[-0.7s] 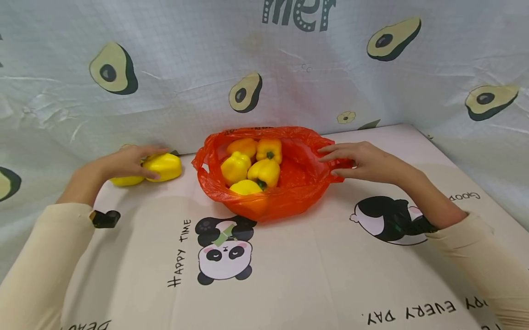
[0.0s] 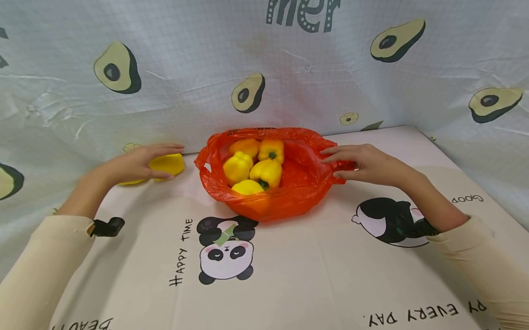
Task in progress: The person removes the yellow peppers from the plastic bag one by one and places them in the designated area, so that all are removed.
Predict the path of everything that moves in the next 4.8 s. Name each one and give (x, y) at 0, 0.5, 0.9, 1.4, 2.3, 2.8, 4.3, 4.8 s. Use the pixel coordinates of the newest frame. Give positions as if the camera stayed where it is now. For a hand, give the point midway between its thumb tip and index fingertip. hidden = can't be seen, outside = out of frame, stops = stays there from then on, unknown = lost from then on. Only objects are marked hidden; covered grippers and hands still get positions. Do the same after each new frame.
left hand: (176, 166) (184, 162) (188, 147) (210, 137) (242, 159) (243, 167) (238, 172) (235, 168)

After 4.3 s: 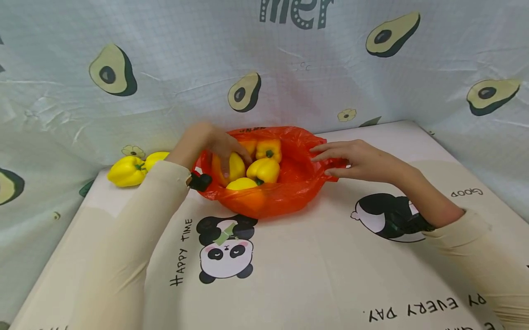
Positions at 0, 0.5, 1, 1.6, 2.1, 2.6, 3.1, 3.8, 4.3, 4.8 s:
yellow bell pepper: (231, 167) (229, 163) (226, 149) (199, 139) (184, 150) (180, 149) (160, 151) (158, 157) (164, 161) (166, 160)
left hand: (236, 173) (233, 168) (228, 153) (205, 140) (190, 149) (184, 147) (165, 149) (164, 156) (169, 158) (171, 158)

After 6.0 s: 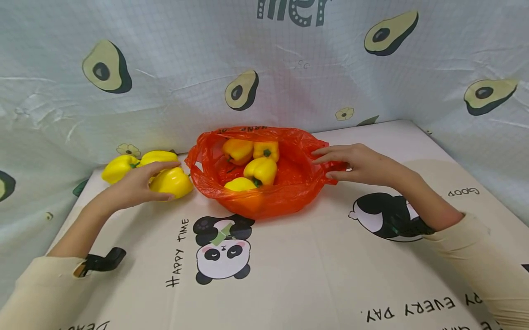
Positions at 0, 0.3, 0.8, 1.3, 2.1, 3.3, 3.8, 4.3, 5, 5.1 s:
yellow bell pepper: (172, 182) (171, 194) (171, 168) (180, 164) (180, 169) stops
left hand: (175, 182) (171, 194) (171, 165) (185, 155) (163, 145) (229, 144) (248, 136) (270, 137) (270, 148) (268, 148)

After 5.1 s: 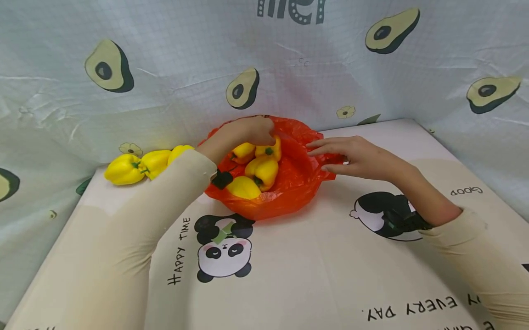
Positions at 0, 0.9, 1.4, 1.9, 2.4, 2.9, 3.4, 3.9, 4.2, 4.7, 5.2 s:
yellow bell pepper: (269, 149) (268, 150) (271, 150) (271, 149) (271, 144) (263, 145) (243, 147) (229, 151) (230, 152) (230, 154) (222, 156)
left hand: (269, 145) (278, 136) (279, 148) (276, 148) (275, 143) (270, 146) (249, 149) (233, 151) (235, 150) (234, 153) (226, 154)
right hand: (314, 166) (308, 169) (310, 169) (308, 170) (309, 169) (311, 169) (316, 166) (321, 162) (325, 158) (325, 160) (324, 163)

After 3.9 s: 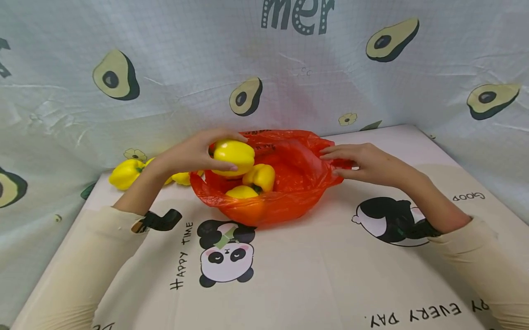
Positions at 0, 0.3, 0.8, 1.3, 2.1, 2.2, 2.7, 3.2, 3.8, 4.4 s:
yellow bell pepper: (234, 158) (235, 159) (234, 160) (227, 162) (184, 167) (175, 170) (152, 178) (126, 193) (123, 196) (116, 199)
left hand: (238, 157) (239, 157) (239, 159) (231, 161) (190, 165) (181, 167) (159, 176) (133, 189) (129, 191) (118, 193)

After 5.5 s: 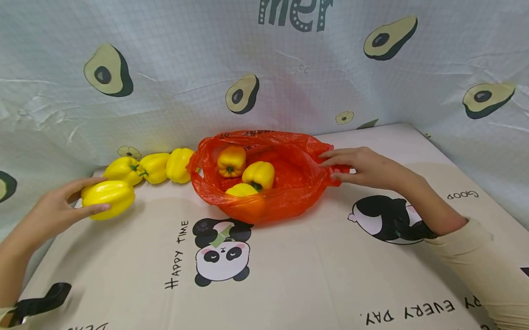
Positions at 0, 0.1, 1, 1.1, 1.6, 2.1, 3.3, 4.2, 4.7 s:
left hand: (103, 190) (103, 191) (99, 193) (100, 192) (107, 191) (108, 194) (112, 189) (112, 192) (111, 175)

